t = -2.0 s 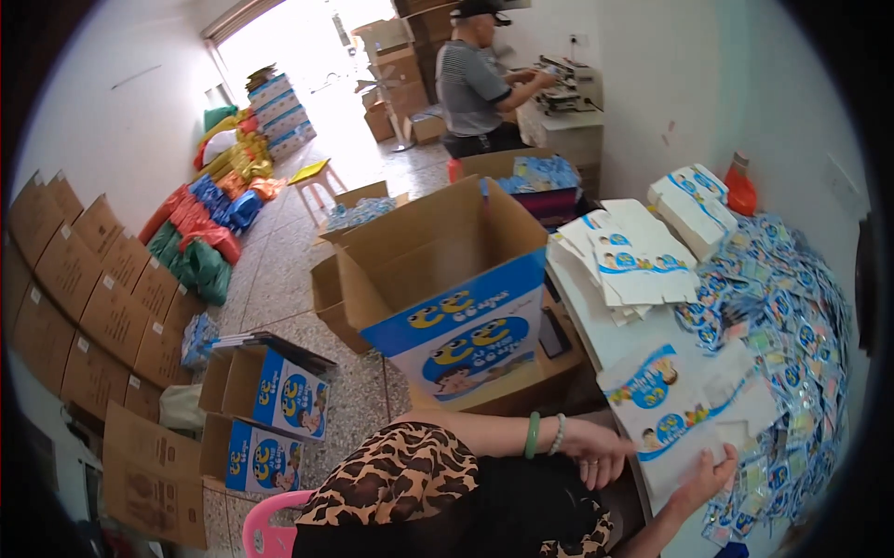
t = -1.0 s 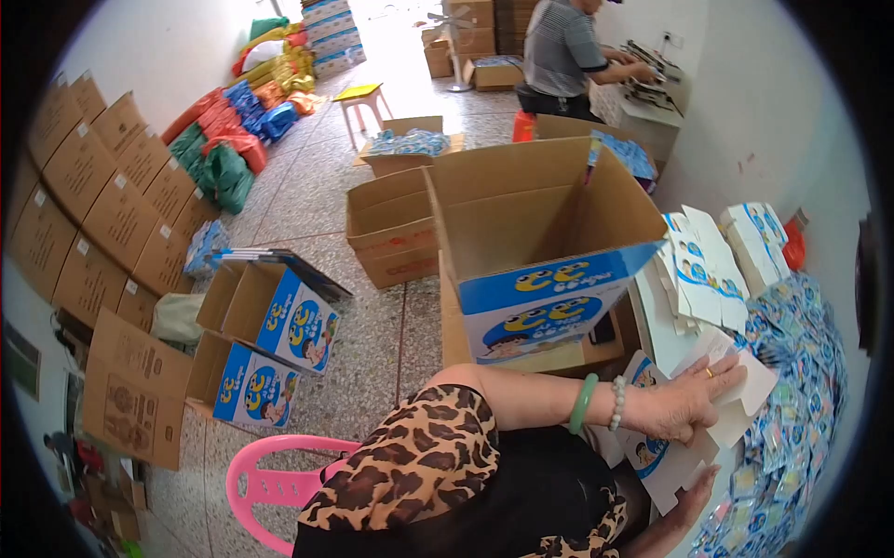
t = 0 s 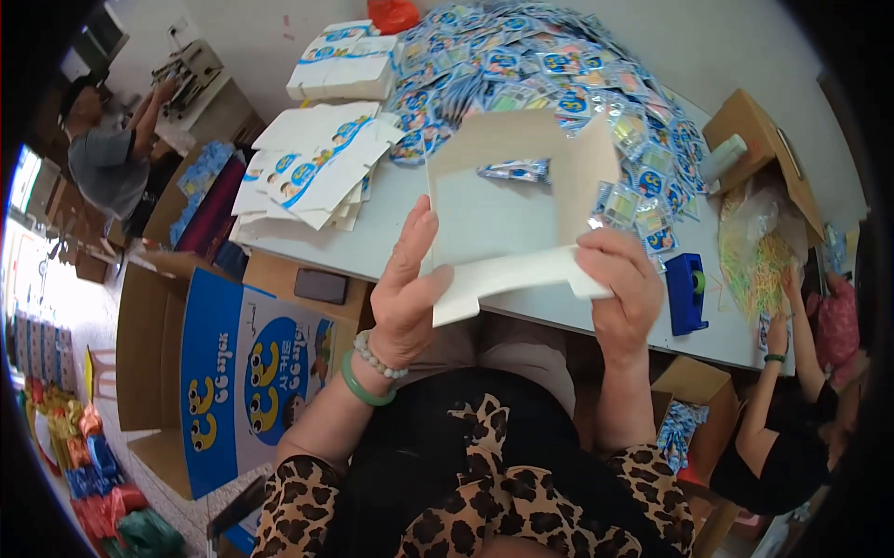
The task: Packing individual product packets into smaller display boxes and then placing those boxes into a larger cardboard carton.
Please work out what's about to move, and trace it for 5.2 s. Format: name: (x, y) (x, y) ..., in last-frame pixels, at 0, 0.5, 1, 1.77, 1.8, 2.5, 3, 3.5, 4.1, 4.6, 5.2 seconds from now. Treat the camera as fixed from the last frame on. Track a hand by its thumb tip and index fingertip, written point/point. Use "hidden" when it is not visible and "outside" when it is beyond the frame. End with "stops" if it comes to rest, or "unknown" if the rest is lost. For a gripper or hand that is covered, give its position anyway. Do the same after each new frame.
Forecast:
white and blue display box: (517, 216) (480, 271) (489, 233) (489, 229) (487, 227) (485, 256) (487, 262) (480, 271) (487, 281) (486, 230) (431, 208)
left hand: (445, 279)/(448, 262) (444, 300)/(436, 294) (454, 261)/(449, 261) (466, 287)/(461, 268) (464, 285)/(461, 267) (444, 244)/(434, 217) (461, 234)/(463, 209) (456, 239)/(460, 226) (455, 246)/(451, 238) (436, 301)/(436, 284) (396, 248)/(387, 228)
right hand: (581, 268)/(581, 246) (526, 296)/(530, 294) (534, 269)/(547, 242) (508, 287)/(504, 274) (514, 291)/(509, 279) (522, 253)/(531, 223) (532, 256)/(521, 222) (499, 268)/(497, 236) (551, 263)/(557, 238) (546, 285)/(545, 246) (468, 255)/(470, 250)

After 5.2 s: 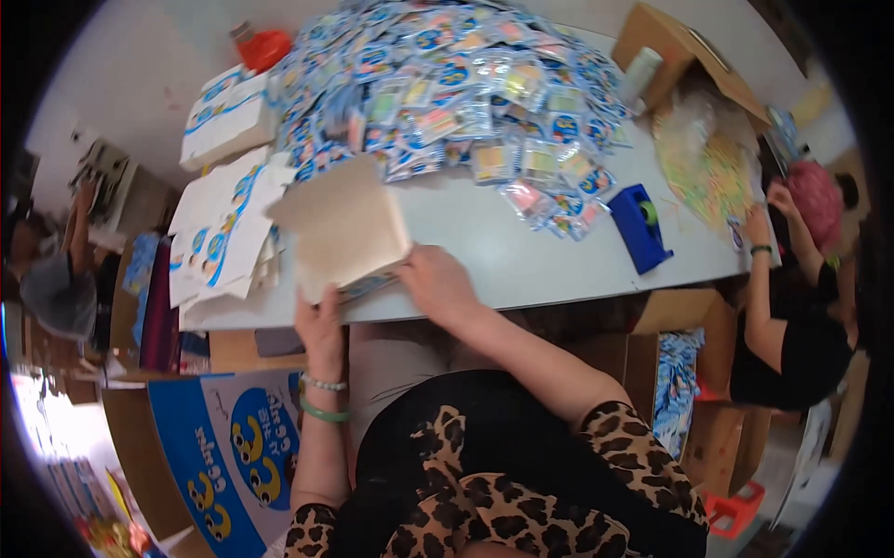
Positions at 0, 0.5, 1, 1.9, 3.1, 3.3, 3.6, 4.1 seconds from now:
white and blue display box: (346, 234) (305, 228) stops
stack of blue candy packets: hidden hidden (467, 259) (457, 292) (415, 276) (417, 278) (416, 282) (426, 272)
left hand: (329, 285)/(314, 267) (277, 288)/(277, 279) (426, 305)/(423, 292) (461, 291)/(449, 272) (398, 265)/(402, 251) (401, 267)/(405, 253) (402, 270)/(406, 258) (408, 262)/(416, 247)
right hand: (400, 269)/(401, 261) (471, 216)/(476, 191) (486, 278)/(487, 250) (524, 278)/(520, 263) (573, 202)/(575, 189) (549, 221)/(560, 214) (522, 221)/(535, 211) (434, 268)/(444, 237)

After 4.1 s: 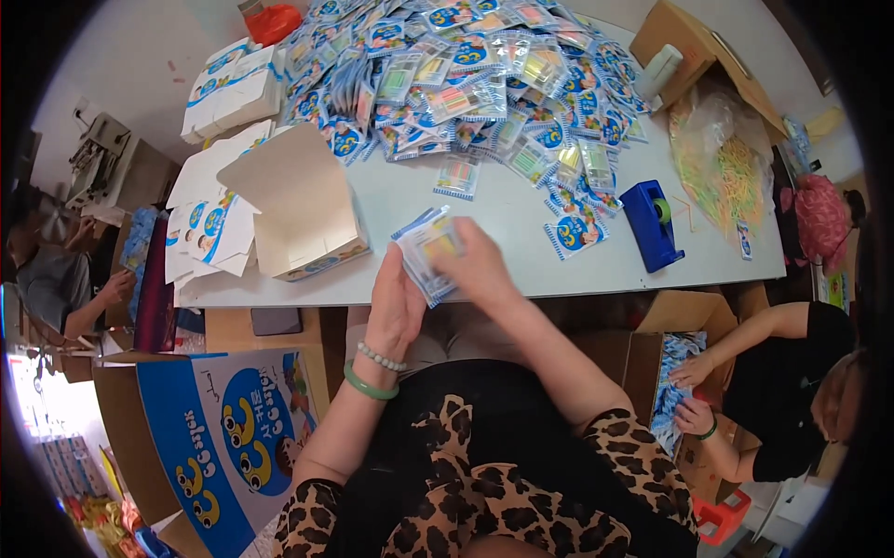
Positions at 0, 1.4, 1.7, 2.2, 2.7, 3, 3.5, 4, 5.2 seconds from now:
stack of blue candy packets: (429, 255) (420, 265) (431, 256) (430, 265) (403, 275) (412, 274) (422, 274) (405, 270) (419, 271)
clear packet of green candy: hidden hidden hidden hidden (399, 194) (399, 194) (435, 155) (418, 254) (422, 271)
left hand: (411, 245)/(420, 229) (411, 250)/(414, 235) (409, 243)/(423, 231) (416, 241)/(427, 236) (394, 248)/(403, 239) (402, 251)/(406, 241) (414, 252)/(416, 243) stops
right hand: (438, 252)/(450, 220) (506, 240)/(524, 221) (442, 261)/(452, 223) (580, 160)/(602, 155) (475, 213)/(481, 180) (453, 205)/(444, 188) (439, 178)/(441, 159) (408, 266)/(420, 242) (515, 234)/(519, 211)

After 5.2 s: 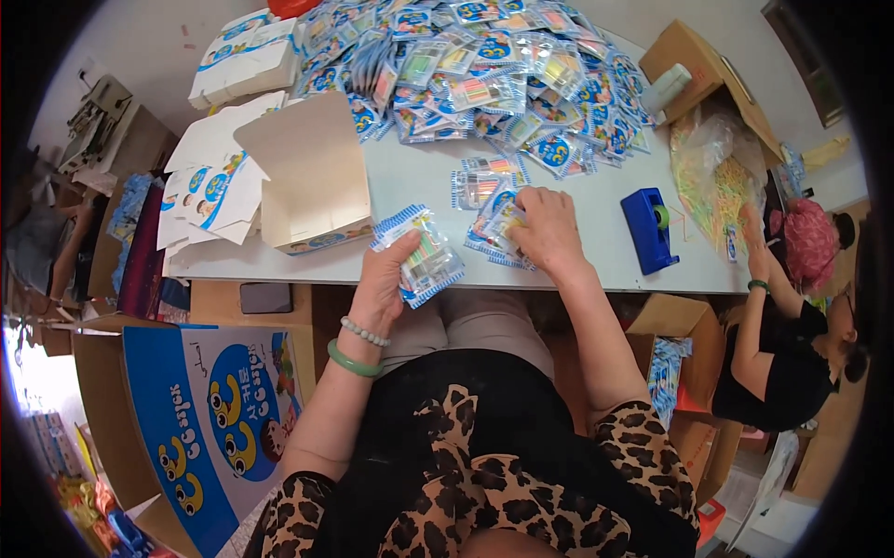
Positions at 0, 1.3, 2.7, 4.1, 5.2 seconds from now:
stack of blue candy packets: (420, 255) (423, 249) (426, 253) (430, 252) (452, 241)
left hand: (416, 233)/(420, 223) (422, 235)/(425, 221) (426, 241)/(428, 224) (432, 242)/(435, 228) (467, 246)/(448, 215)
right hand: (516, 226)/(521, 203) (492, 194)/(494, 179) (510, 225)/(483, 210) (564, 241)/(551, 225) (444, 271)/(463, 228)

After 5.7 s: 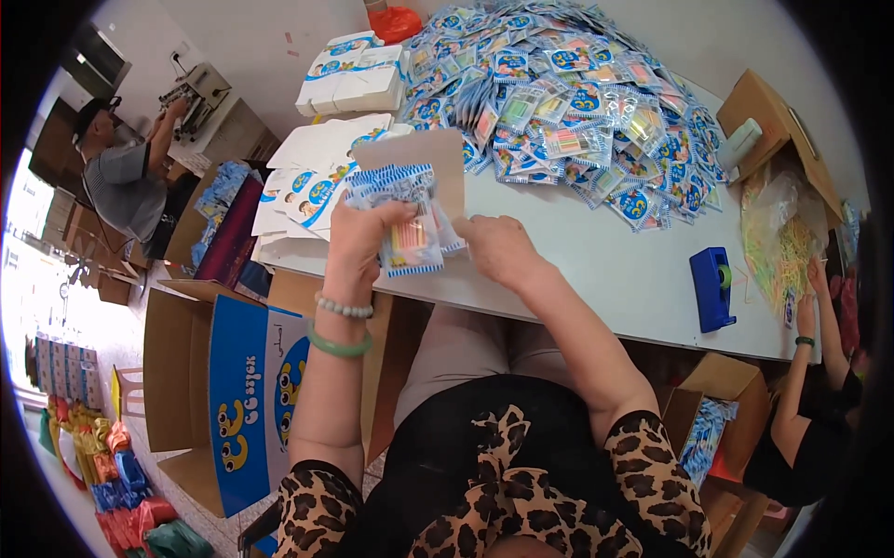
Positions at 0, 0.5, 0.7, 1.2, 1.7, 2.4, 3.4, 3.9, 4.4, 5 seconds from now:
white and blue display box: (426, 188) (450, 187) (437, 192) (406, 210) stops
stack of blue candy packets: (402, 219) (446, 217) (440, 224) (433, 248) (421, 242) stops
stack of blue candy packets: hidden hidden hidden hidden hidden hidden (573, 259) (539, 277) (556, 303) (498, 276)
left hand: (415, 214)/(407, 189) (449, 222)/(423, 201) (446, 225)/(424, 206) (447, 242)/(417, 231) (452, 259)/(440, 244) (501, 314)/(495, 311) (561, 266)/(562, 239) (533, 299)/(518, 279) (545, 302)/(536, 301) (486, 270)/(499, 264)
right hand: (472, 239)/(464, 231) (472, 263)/(460, 258) (472, 264)/(459, 260) (473, 262)/(461, 257) (492, 265)/(470, 235) (575, 244)/(565, 226) (618, 262)/(622, 255) (592, 293)/(591, 276) (562, 301)/(553, 284) (549, 272)/(551, 274)

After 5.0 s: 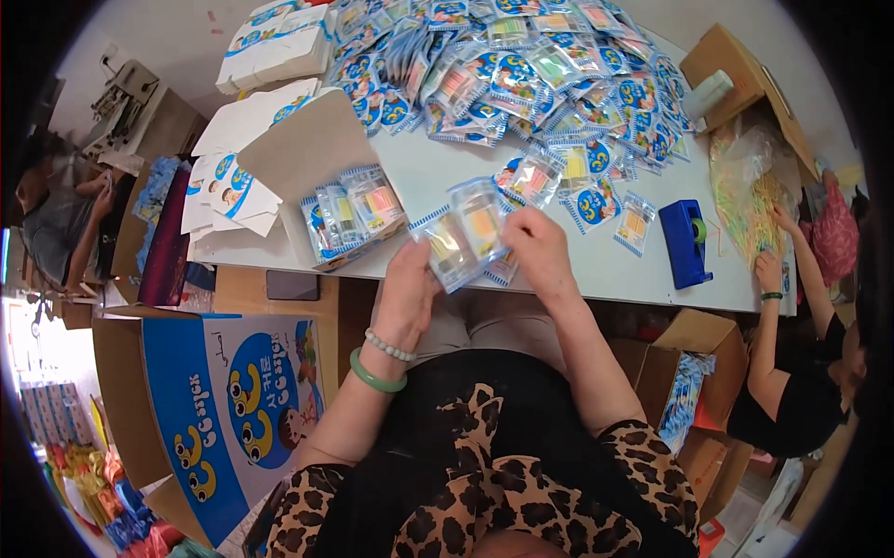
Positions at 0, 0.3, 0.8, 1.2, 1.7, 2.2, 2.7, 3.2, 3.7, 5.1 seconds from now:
stack of blue candy packets: (447, 244) (447, 250) (448, 252) (447, 254) (462, 251) (462, 257) (465, 261) (457, 251) (494, 228) (448, 236)
clear packet of pink candy: (535, 176) (535, 176) (521, 185) (529, 182) (462, 241) (463, 244) (462, 250) (453, 239) hidden hidden
blue logo candy packet: (508, 177) (508, 177) (508, 177) (508, 177) (508, 177) (508, 177) (508, 177) (508, 177) (508, 177) (442, 232)
small bunch of blue candy packets: (592, 204) (592, 204) (592, 204) (592, 204) (592, 204) (638, 217) (615, 234) (535, 250) (496, 223) hidden
left hand: (433, 239)/(446, 230) (436, 238)/(446, 227) (434, 236)/(447, 228) (438, 237)/(448, 228) (456, 230)/(461, 223) (455, 235)/(463, 228) (463, 244)/(465, 231) (455, 232)/(467, 223) (490, 252)/(488, 206) (451, 229)/(449, 213)
right hand: (504, 233)/(506, 236) (502, 254)/(494, 241) (529, 194)/(525, 186) (550, 198)/(549, 185) (551, 225)/(557, 201) (630, 215)/(634, 214) (622, 224)/(633, 208) (535, 234)/(541, 221) (500, 242)/(499, 182) (567, 187)/(590, 181)

